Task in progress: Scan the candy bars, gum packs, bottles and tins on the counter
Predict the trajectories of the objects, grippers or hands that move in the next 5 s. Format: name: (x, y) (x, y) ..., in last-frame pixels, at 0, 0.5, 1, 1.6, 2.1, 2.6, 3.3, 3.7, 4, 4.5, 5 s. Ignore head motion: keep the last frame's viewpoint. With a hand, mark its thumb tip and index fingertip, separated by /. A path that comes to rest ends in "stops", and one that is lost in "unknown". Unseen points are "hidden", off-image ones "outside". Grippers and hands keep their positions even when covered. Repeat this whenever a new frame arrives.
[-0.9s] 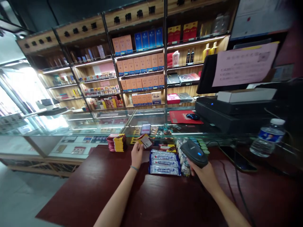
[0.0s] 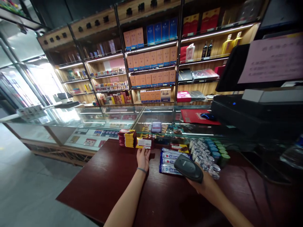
black handheld barcode scanner: (188, 169) (196, 166) (199, 164) (204, 162) (220, 155) (223, 154) (223, 154) (221, 155) (204, 161) (189, 171) (196, 167)
yellow and red candy bar: (143, 144) (127, 125) (129, 131) (129, 130) (127, 130) stops
yellow and red candy bar: (180, 148) (180, 148) (180, 148) (180, 148) (180, 148) (180, 148) (183, 144) (172, 140) (149, 141) (147, 142) (145, 139)
left hand: (145, 146)/(144, 148) (124, 131)/(124, 128) (125, 136)/(130, 132) (125, 135)/(130, 131) (163, 141)/(167, 139) (180, 149)/(181, 147) (180, 146)/(181, 146) (167, 142)/(169, 140) (150, 144)/(148, 145) (146, 144)/(146, 146) (143, 141)/(143, 140)
right hand: (186, 176)/(185, 166) (190, 171)/(199, 181) (193, 170)/(203, 180) (198, 168)/(199, 168) (210, 162)/(216, 172) (215, 158)/(218, 168) (214, 158)/(216, 167) (212, 160)/(215, 170) (197, 166)/(199, 166) (188, 178)/(183, 169) unknown

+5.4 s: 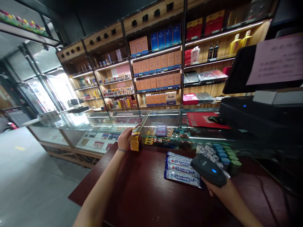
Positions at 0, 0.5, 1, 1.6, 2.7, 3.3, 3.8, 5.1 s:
black handheld barcode scanner: (208, 170) (211, 169) (214, 166) (216, 164) (203, 170) (204, 170) (209, 169) (211, 166)
blue and white candy stick pack: (182, 178) (182, 178) (182, 178) (187, 180) (161, 149) (160, 148) (138, 153) (132, 153)
left hand: (131, 133)/(134, 129) (130, 138)/(136, 134) (139, 138)/(141, 134) (181, 173)/(182, 166) (160, 149)/(163, 151) (160, 149)/(162, 150) (133, 156)/(134, 153) (130, 153)/(132, 147)
right hand: (201, 176)/(210, 185) (203, 176)/(214, 187) (206, 173)/(210, 175) (207, 170)/(209, 167) (199, 178)/(199, 165) (200, 177)/(201, 169) (201, 177)/(207, 181) (205, 173)/(210, 180)

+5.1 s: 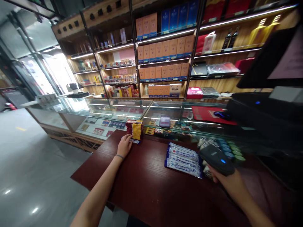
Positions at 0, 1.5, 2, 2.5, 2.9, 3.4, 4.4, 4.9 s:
black handheld barcode scanner: (216, 160) (213, 161) (207, 165) (212, 162) (211, 163) (211, 163) (218, 160) (218, 160)
blue and white candy stick pack: hidden (165, 140) (168, 141) (159, 131) (133, 141) stops
left hand: (132, 140)/(134, 135) (165, 140)/(166, 140) (167, 141)/(169, 141) (159, 135)/(159, 132) (129, 144)/(133, 140) (128, 142)/(131, 140) (183, 162)/(184, 156) (185, 173)/(188, 168)
right hand: (209, 165)/(213, 172) (207, 166)/(211, 156) (203, 172)/(202, 157) (205, 169)/(209, 168) (204, 169)/(212, 175) (204, 169)/(211, 174) (209, 166)/(215, 170) (210, 166)/(211, 161)

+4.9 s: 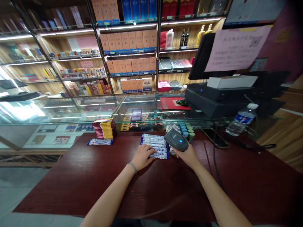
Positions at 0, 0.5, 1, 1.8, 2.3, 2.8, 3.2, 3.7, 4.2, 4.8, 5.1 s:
black handheld barcode scanner: (176, 140) (173, 142) (166, 150) (170, 146) (172, 146) (173, 144) (175, 142) (177, 140) (182, 137) stops
blue and white candy stick pack: (159, 155) (134, 138) (134, 137) (96, 136) (102, 144) (103, 142) (104, 142) (100, 142) stops
blue and white candy stick pack: hidden hidden hidden hidden hidden hidden hidden (156, 155) (156, 155) (149, 139) (138, 138)
left hand: (155, 158)/(158, 153) (133, 136)/(135, 136) (132, 136)/(134, 135) (96, 142)/(96, 137) (97, 147)/(102, 143) (98, 145)/(103, 140) (98, 146)/(103, 140) (138, 147)/(140, 140) (155, 153)/(157, 148) (148, 143)/(148, 141) (138, 135)/(139, 135)
right hand: (170, 146)/(172, 142) (168, 148)/(171, 139) (166, 158)/(163, 148) (167, 152)/(168, 143) (168, 153)/(173, 153) unknown

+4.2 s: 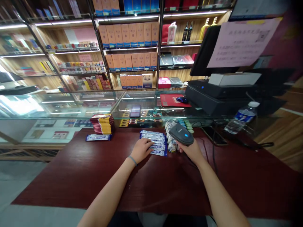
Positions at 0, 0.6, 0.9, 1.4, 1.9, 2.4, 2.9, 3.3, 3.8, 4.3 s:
black handheld barcode scanner: (181, 134) (180, 135) (181, 135) (169, 143) (172, 141) (173, 140) (174, 140) (174, 140) (176, 138) (176, 137)
blue and white candy stick pack: (157, 152) (147, 136) (136, 134) (137, 134) (134, 131) (98, 141) (98, 141) (99, 140) (93, 142) (93, 142)
left hand: (153, 149)/(156, 144) (146, 139)/(147, 137) (137, 132)/(138, 131) (138, 133)/(142, 132) (135, 130)/(137, 128) (97, 145)/(100, 140) (95, 143)/(100, 139) (96, 142)/(101, 138) (129, 142)/(132, 136) (150, 147)/(152, 141)
right hand: (175, 140)/(176, 137) (173, 142)/(177, 143) (173, 142)/(176, 143) (167, 150)/(167, 137) (169, 148)/(169, 138) (169, 148)/(172, 147) (169, 147)/(173, 148) (169, 147)/(173, 145) (170, 145)/(172, 142) (170, 145)/(172, 141)

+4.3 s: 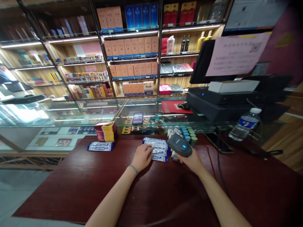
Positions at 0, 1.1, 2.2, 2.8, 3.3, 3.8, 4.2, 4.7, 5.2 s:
black handheld barcode scanner: (179, 145) (179, 145) (172, 153) (176, 148) (176, 150) (176, 148) (177, 147) (180, 144) (180, 145)
blue and white candy stick pack: (159, 158) (142, 140) (137, 140) (116, 131) (98, 145) (101, 146) (103, 146) (100, 144) (100, 144)
left hand: (153, 155)/(155, 148) (139, 144)/(142, 140) (138, 140)/(139, 137) (117, 138)/(115, 131) (94, 154)/(99, 149) (96, 151)/(101, 146) (105, 151)/(109, 144) (148, 151)/(151, 145) (151, 159)/(152, 156)
right hand: (174, 153)/(175, 148) (173, 152)/(175, 144) (172, 160)/(167, 148) (172, 156)/(173, 152) (171, 157)/(176, 157) unknown

